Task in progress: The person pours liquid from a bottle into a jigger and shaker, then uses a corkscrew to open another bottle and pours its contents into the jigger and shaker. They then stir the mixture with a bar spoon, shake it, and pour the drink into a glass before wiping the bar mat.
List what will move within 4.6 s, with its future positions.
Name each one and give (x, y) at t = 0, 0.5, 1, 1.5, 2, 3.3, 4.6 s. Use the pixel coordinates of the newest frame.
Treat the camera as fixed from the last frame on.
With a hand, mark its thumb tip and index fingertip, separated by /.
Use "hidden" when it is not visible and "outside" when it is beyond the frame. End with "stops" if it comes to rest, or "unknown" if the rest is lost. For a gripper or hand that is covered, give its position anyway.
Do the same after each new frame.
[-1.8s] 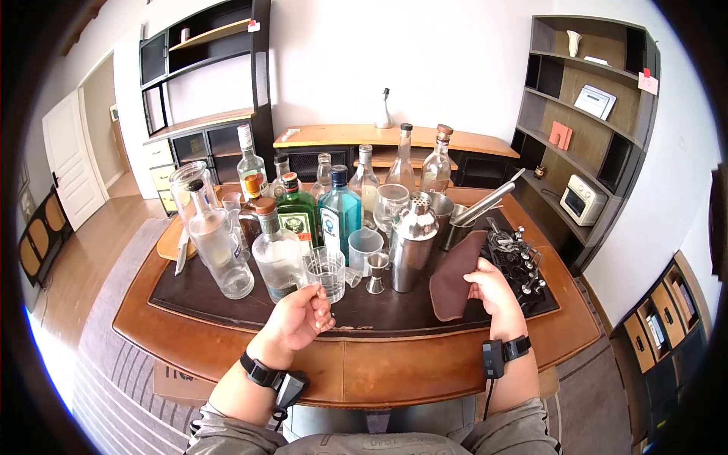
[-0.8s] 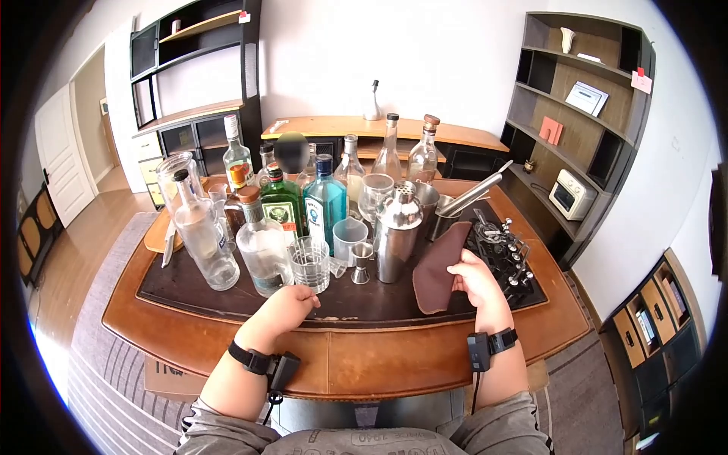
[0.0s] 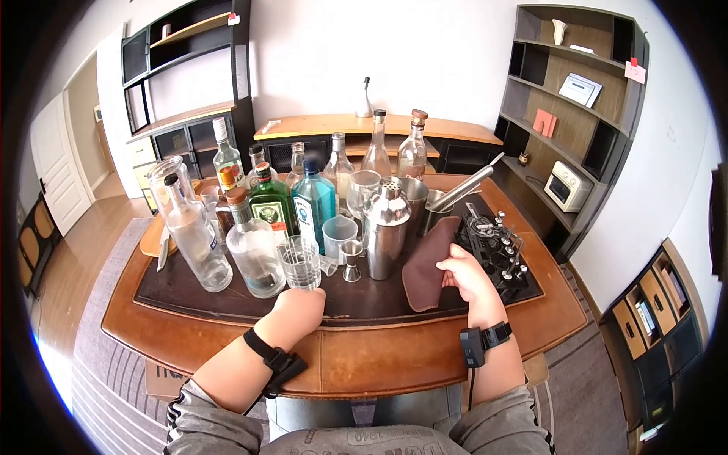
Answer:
brown cloth: (429, 264) (426, 266) (426, 266) (428, 264) (429, 265) (310, 309) (414, 312)
left hand: (311, 307)/(311, 303) (321, 371)/(322, 367) (319, 390)/(317, 384) (329, 381)/(326, 379) (283, 271)/(287, 275) (278, 261)/(284, 264) (292, 349)/(302, 334)
right hand: (438, 262)/(436, 257) (438, 264)/(431, 254) (438, 264)/(431, 253) (439, 262)/(435, 255) (440, 264)/(435, 255) (322, 319)/(313, 310) (423, 328)/(416, 317)

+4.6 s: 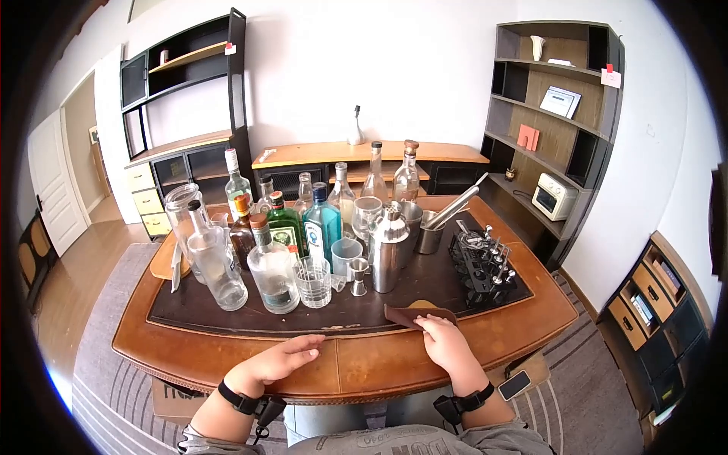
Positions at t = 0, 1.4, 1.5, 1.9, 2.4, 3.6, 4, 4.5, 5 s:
brown cloth: (417, 316) (264, 336) (258, 331) (369, 314) (478, 296) (473, 344) (425, 298) (356, 300) (361, 308)
left hand: (315, 353)/(321, 341) (147, 363)/(159, 343) (168, 367)/(179, 347) (225, 386)/(236, 366) (271, 298)/(286, 299) (257, 309)/(275, 320) (266, 310)/(282, 321) (278, 310)/(290, 322) (282, 310)/(293, 323)
right hand: (427, 330)/(420, 321) (288, 339)/(272, 334) (284, 339)/(266, 331) (381, 335)/(381, 322) (492, 318)/(488, 303) (491, 361)/(481, 354) (455, 310)/(438, 295) (375, 316)/(362, 300) (380, 319)/(370, 311)

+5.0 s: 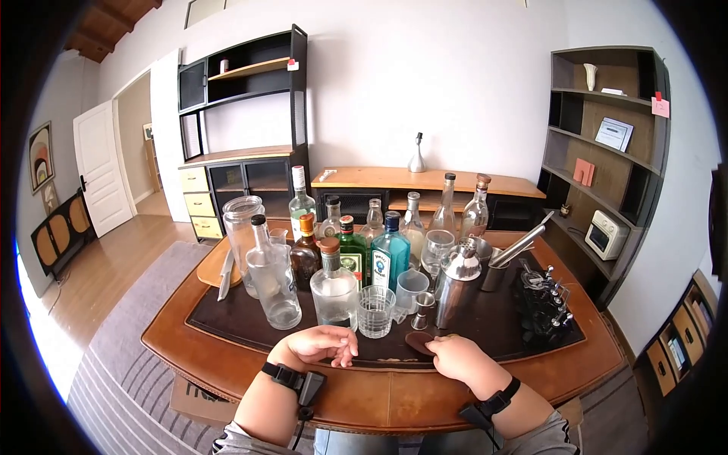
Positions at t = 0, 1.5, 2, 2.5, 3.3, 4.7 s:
brown cloth: (421, 342) (418, 351) (419, 355) (420, 354) (424, 340) (439, 335)
left hand: (343, 340)/(353, 353) (359, 343)/(360, 356) (359, 342)/(358, 356) (357, 340)/(356, 353) (352, 337)/(352, 351) (351, 337)/(351, 351)
right hand: (438, 356)/(429, 346) (443, 361)/(423, 349) (445, 362)/(426, 353) (446, 362)/(426, 352) (451, 343)/(430, 332) (454, 346)/(450, 346)

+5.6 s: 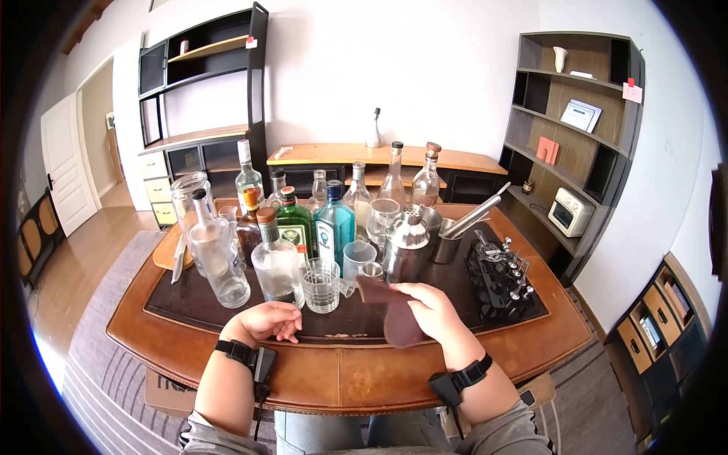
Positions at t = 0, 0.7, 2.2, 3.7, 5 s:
brown cloth: (394, 309) (376, 432) (461, 323) (507, 363) (492, 345)
black bar tool rack with pourers and strainer: (499, 276) (499, 276) (499, 276) (504, 316) (509, 318)
left hand: (297, 312)/(297, 327) (297, 312)/(297, 327) (297, 311)/(296, 325) (305, 318)/(302, 332) (461, 334)/(463, 327)
right hand: (410, 307)/(392, 293) (398, 394)/(367, 413) (475, 339)/(469, 327) (523, 371)/(521, 363) (488, 365)/(483, 348)

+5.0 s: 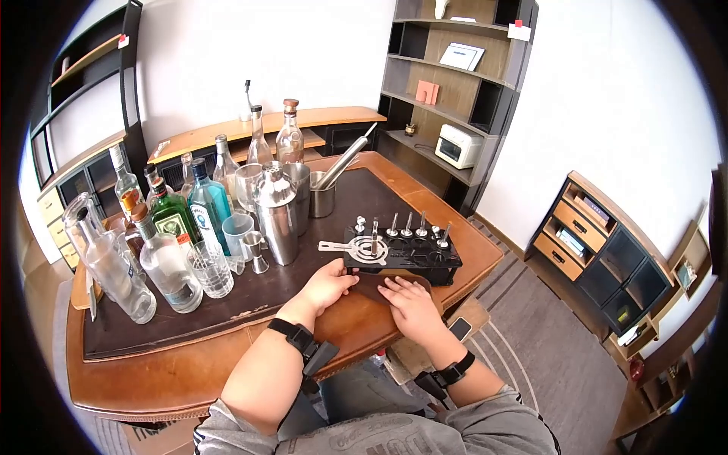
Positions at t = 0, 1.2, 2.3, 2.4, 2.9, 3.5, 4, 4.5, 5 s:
brown cloth: (392, 283) (399, 280) (381, 285) (398, 282) (410, 278) stops
cut-pattern glass tumbler: (212, 270) (212, 270) (212, 270) (212, 270) (212, 270) (212, 270) (217, 271) (231, 270) (233, 268)
left hand: (357, 280)/(358, 273) (357, 275)/(350, 283) (356, 275)/(353, 282) (356, 276)/(352, 282) (317, 274)/(320, 268) (217, 273)/(200, 259) (221, 272)/(208, 275) (237, 272)/(220, 274) (243, 272)/(197, 251)
right hand: (397, 304)/(385, 288) (400, 283)/(396, 276) (390, 303)/(384, 289) (407, 296)/(403, 284) (411, 289)/(408, 276) stops

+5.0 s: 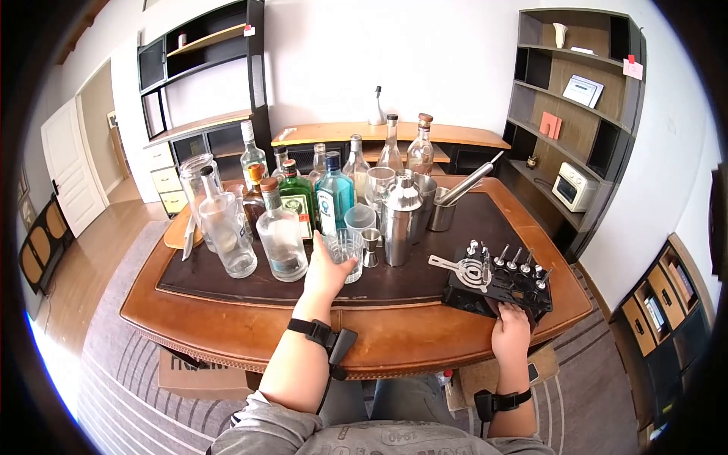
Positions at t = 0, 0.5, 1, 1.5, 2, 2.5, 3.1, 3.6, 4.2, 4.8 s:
brown cloth: (502, 307) (501, 306) (505, 310) (472, 333) (492, 330) (517, 330) stops
cut-pattern glass tumbler: (344, 256) (344, 258) (381, 261) (448, 296) (459, 311) (465, 315) (469, 305) (469, 301) (467, 298) (383, 276)
left hand: (354, 261)/(314, 232) (359, 261)/(325, 236) (399, 276)/(371, 234) (460, 320)/(447, 267) (475, 328)/(457, 281) (484, 324)/(462, 292) (489, 312)/(463, 286) (488, 310)/(465, 284) (488, 307)/(464, 279) (403, 281)/(380, 248)
right hand: (502, 319)/(502, 305) (501, 319)/(501, 305) (500, 320)/(501, 306) (464, 353)/(458, 337) (493, 352)/(483, 343) (526, 346)/(517, 339) stops

